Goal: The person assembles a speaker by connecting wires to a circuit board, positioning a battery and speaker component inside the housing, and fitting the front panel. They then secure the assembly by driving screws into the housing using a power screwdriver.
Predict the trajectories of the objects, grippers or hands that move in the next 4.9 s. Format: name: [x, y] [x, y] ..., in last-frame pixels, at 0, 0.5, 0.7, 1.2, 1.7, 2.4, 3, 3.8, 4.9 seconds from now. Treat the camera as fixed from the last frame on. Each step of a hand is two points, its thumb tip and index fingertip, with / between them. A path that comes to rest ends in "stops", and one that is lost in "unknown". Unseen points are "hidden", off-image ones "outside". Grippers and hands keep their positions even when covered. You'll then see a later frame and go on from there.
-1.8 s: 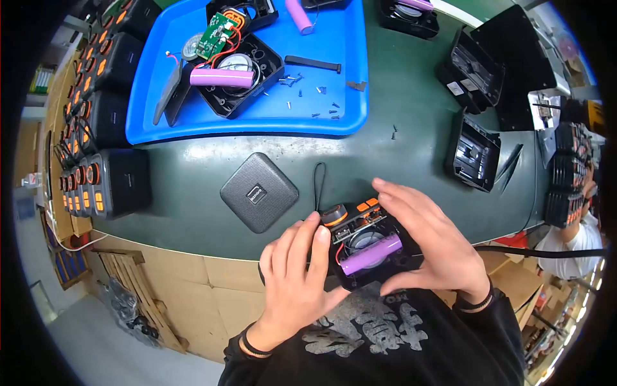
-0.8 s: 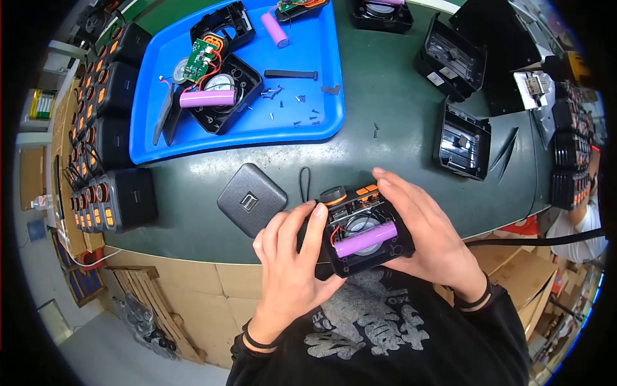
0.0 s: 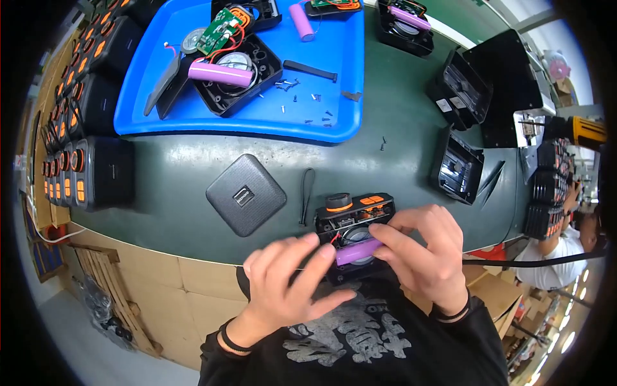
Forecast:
left hand: [351, 287]/[328, 245] [359, 284]/[346, 255] [360, 277]/[349, 248] [354, 278]/[331, 248] [350, 274]/[331, 246] [350, 267]/[349, 253] [351, 273]/[350, 254] [341, 277]/[326, 241] [358, 288]/[342, 243]

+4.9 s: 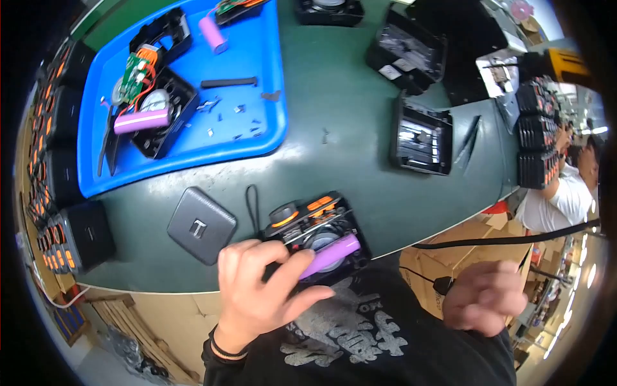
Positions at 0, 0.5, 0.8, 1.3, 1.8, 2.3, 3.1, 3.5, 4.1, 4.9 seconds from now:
black tweezers: [469, 143] [469, 143] [470, 133] [476, 198] [458, 313] [402, 282] [377, 278] [367, 283] [351, 299] [359, 287]
left hand: [332, 295]/[300, 255] [314, 294]/[274, 267] [314, 296]/[282, 272] [315, 292]/[288, 263] [321, 297]/[285, 271] [320, 289]/[284, 262] [317, 284]/[283, 258] [317, 286]/[286, 257] [314, 287]/[288, 256] [315, 285]/[293, 253]

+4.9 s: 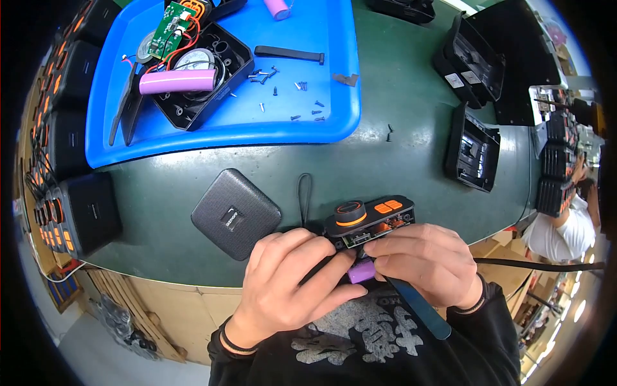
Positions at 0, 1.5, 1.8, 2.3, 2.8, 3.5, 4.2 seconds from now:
open speaker body with orange controls and purple battery: [370, 238] [373, 241] [370, 245] [372, 245] [372, 246] [376, 248] [388, 250]
black tweezers: [410, 297] [475, 310] [491, 331] [517, 253] [523, 208] [514, 180] [516, 177]
left hand: [358, 290]/[342, 256] [357, 289]/[342, 252] [355, 292]/[339, 254] [361, 286]/[344, 244] [350, 280]/[352, 247] [348, 278]/[359, 249] [362, 285]/[354, 266]
right hand: [380, 278]/[378, 258] [427, 311]/[460, 297] [480, 346]/[496, 330] [536, 292]/[547, 269] [526, 202]/[532, 188] [520, 193]/[521, 176] [418, 298]/[434, 279]

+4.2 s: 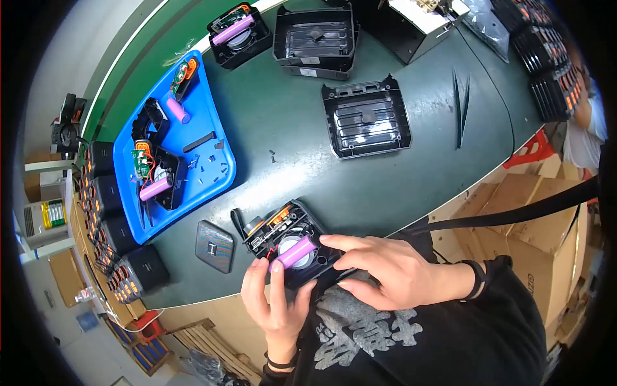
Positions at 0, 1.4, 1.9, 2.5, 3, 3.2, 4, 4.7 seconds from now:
black plastic speaker back cover: [366, 119] [366, 119] [366, 119] [366, 119] [366, 119] [366, 119] [567, 253] [338, 176]
black wrist strap: [238, 224] [238, 224] [238, 224] [238, 224] [238, 224] [238, 224] [238, 224] [236, 243]
left hand: [312, 278]/[275, 262] [312, 280]/[285, 262] [314, 282]/[285, 263] [311, 285]/[266, 270] [228, 286]/[199, 274] [232, 282]/[202, 269] [234, 270]/[220, 255] [232, 256]/[217, 248]
right hand: [343, 283]/[343, 263] [329, 269]/[316, 233] [326, 270]/[307, 239] [344, 297]/[332, 290] [504, 206]/[506, 198] [414, 151]/[419, 133] [520, 261]/[547, 247] [363, 237]/[355, 238]

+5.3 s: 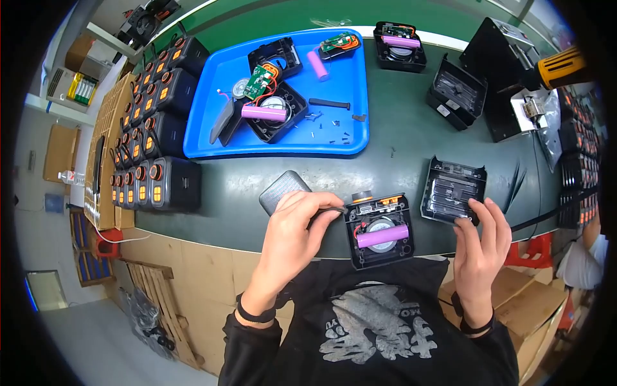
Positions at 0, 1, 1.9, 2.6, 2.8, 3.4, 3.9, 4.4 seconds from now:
open speaker body with orange controls and purple battery: [379, 231] [379, 231] [379, 231] [377, 223] [378, 216] [383, 213] stops
black plastic speaker back cover: [453, 191] [449, 191] [451, 191] [451, 210] [457, 204] [378, 305] [411, 309] [401, 319]
black wrist strap: [337, 209] [340, 202] [326, 202] [327, 228] [327, 234] [327, 253] stops
left hand: [330, 213]/[334, 207] [335, 210]/[335, 193] [323, 224]/[330, 209] [359, 266]/[369, 258] [384, 266]/[391, 259] [371, 317]/[373, 268] [388, 278]/[387, 238] [383, 288]/[373, 238]
right hand: [461, 230]/[465, 223] [461, 229]/[464, 221] [462, 229]/[465, 221] [459, 247]/[459, 241] [462, 243]/[462, 238] [404, 337]/[421, 339] [431, 369]/[402, 267] [417, 381]/[394, 283]

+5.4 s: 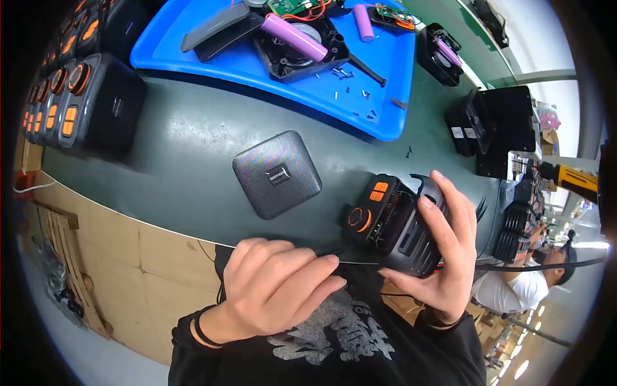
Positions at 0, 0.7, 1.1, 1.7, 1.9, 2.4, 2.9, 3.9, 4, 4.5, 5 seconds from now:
open speaker body with orange controls and purple battery: [382, 212] [384, 214] [383, 214] [383, 214] [384, 214] [385, 214] [384, 215] [388, 216] [389, 216] [389, 212] [393, 264]
black plastic speaker back cover: [419, 230] [409, 227] [407, 227] [405, 227] [404, 227] [401, 226] [397, 227] [396, 231] [396, 232] [395, 232] [418, 291]
black wrist strap: [339, 253] [356, 252] [357, 252] [358, 253] [358, 252] hidden hidden [357, 255] [352, 254] [328, 258] [444, 299]
left hand: [338, 279]/[327, 260] [329, 267]/[325, 248] unknown
right hand: [391, 263]/[416, 202] [386, 264]/[402, 197] [383, 264]/[397, 197] [381, 263]/[397, 196] [382, 263]/[396, 196] [381, 262]/[392, 195] [377, 258]/[388, 194] [375, 250]/[381, 183] [376, 252]/[382, 183] [377, 250]/[387, 183] [396, 337]/[394, 216]

